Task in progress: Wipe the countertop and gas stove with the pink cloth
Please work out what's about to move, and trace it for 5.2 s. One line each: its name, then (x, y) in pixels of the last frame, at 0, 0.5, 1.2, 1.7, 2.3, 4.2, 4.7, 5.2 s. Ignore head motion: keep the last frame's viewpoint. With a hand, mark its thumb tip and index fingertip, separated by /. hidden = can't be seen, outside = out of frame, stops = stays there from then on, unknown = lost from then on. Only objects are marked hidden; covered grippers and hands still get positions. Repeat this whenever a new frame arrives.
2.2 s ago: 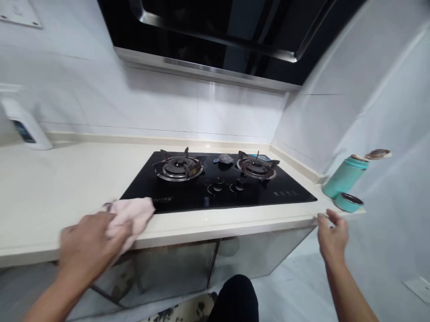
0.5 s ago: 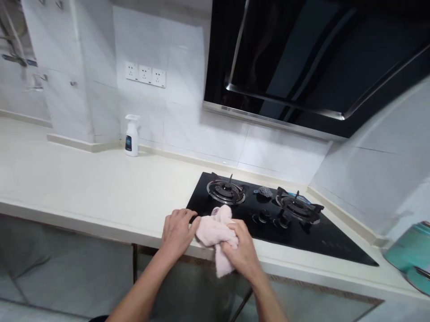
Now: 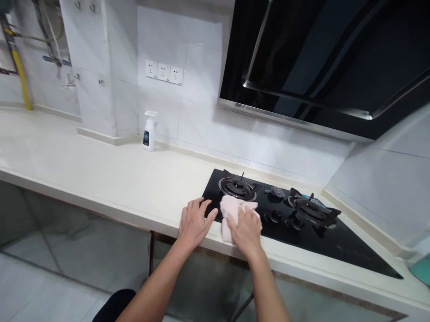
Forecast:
pink cloth: (234, 215) (213, 216) (311, 262) (220, 231) (322, 265) (261, 248) (152, 223) (190, 235)
left hand: (213, 210)/(211, 203) (207, 207)/(208, 201) (215, 212)/(211, 209) (212, 211)/(207, 208) (214, 212)/(209, 207) (274, 276)/(277, 249) (160, 232)/(156, 208) (209, 249)/(200, 225)
right hand: (229, 217)/(235, 208) (210, 228)/(209, 213) (321, 290)/(324, 268) (211, 254)/(214, 229) (322, 287)/(329, 267) (288, 231)/(294, 250) unknown

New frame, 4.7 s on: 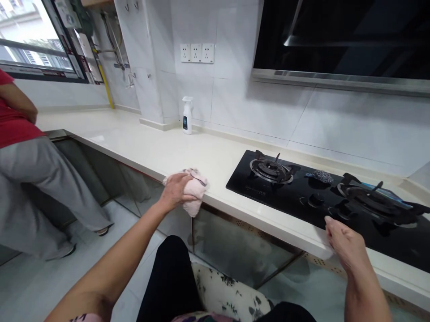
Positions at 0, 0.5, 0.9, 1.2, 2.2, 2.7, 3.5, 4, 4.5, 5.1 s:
pink cloth: (191, 190) (220, 203) (300, 235) (269, 225) (227, 207) (278, 228) (186, 185) (260, 217) (274, 221) (237, 214)
left hand: (197, 198)/(193, 179) (236, 216)/(229, 196) (324, 262)/(317, 235) (287, 247)/(279, 216) (241, 210)/(230, 198) (286, 250)/(290, 231) (189, 196)/(192, 183) (275, 233)/(282, 220) (299, 239)/(302, 230) (230, 179)/(230, 174)

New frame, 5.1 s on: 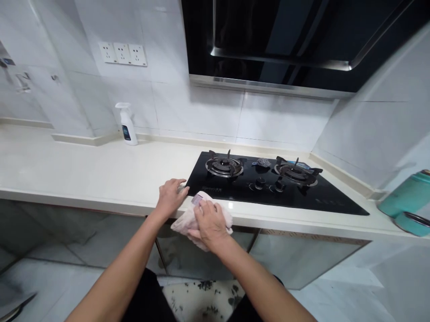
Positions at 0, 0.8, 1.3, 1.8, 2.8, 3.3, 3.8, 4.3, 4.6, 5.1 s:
pink cloth: (200, 220) (334, 235) (294, 230) (205, 231) (218, 208) (208, 203) (214, 209) (219, 209) (208, 211) (207, 210)
left hand: (187, 187)/(187, 182) (192, 191)/(189, 187) (192, 190)/(190, 187) (191, 192)/(190, 190) (189, 189)/(190, 189) stops
right hand: (192, 226)/(196, 208) (334, 235)/(334, 218) (293, 230)/(287, 210) (202, 220)/(203, 218) (212, 200)/(213, 185) (178, 221)/(177, 208) (228, 188)/(226, 189) (216, 206)/(217, 193) (195, 226)/(194, 211) (202, 221)/(194, 210)

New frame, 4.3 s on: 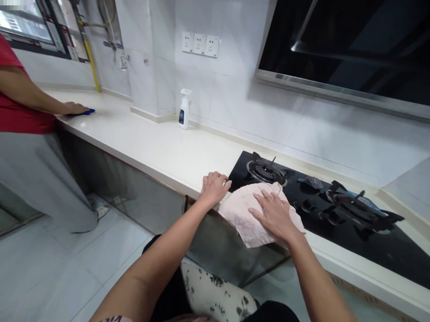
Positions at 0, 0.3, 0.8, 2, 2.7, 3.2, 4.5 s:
pink cloth: (254, 213) (245, 211) (243, 210) (312, 246) (232, 225) (246, 212) (247, 217)
left hand: (230, 181)/(228, 181) (232, 181)/(229, 181) (229, 180)/(226, 181) (238, 181)/(232, 182) (242, 184)/(246, 184) (257, 195)/(252, 197) (250, 228)/(255, 210)
right hand: (252, 208)/(255, 196) (229, 221)/(231, 206) (236, 218)/(231, 204) (293, 246)/(296, 229) (243, 201)/(238, 195) (171, 229)/(182, 232) (287, 213)/(282, 210)

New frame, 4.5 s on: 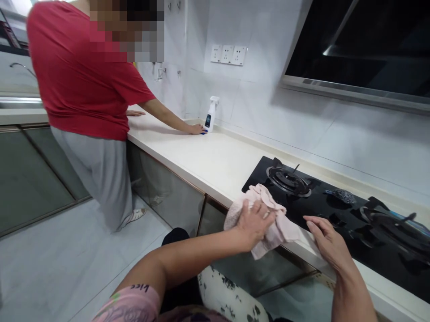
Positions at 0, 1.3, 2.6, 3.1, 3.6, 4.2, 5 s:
pink cloth: (263, 222) (171, 163) (257, 214) (181, 168) (198, 180) (248, 215) (200, 170)
left hand: (266, 234)/(273, 215) (170, 168)/(175, 156) (247, 223)/(253, 211) (174, 166)/(180, 162) (196, 188)/(199, 175) (245, 206)/(248, 202) (204, 154)/(196, 151)

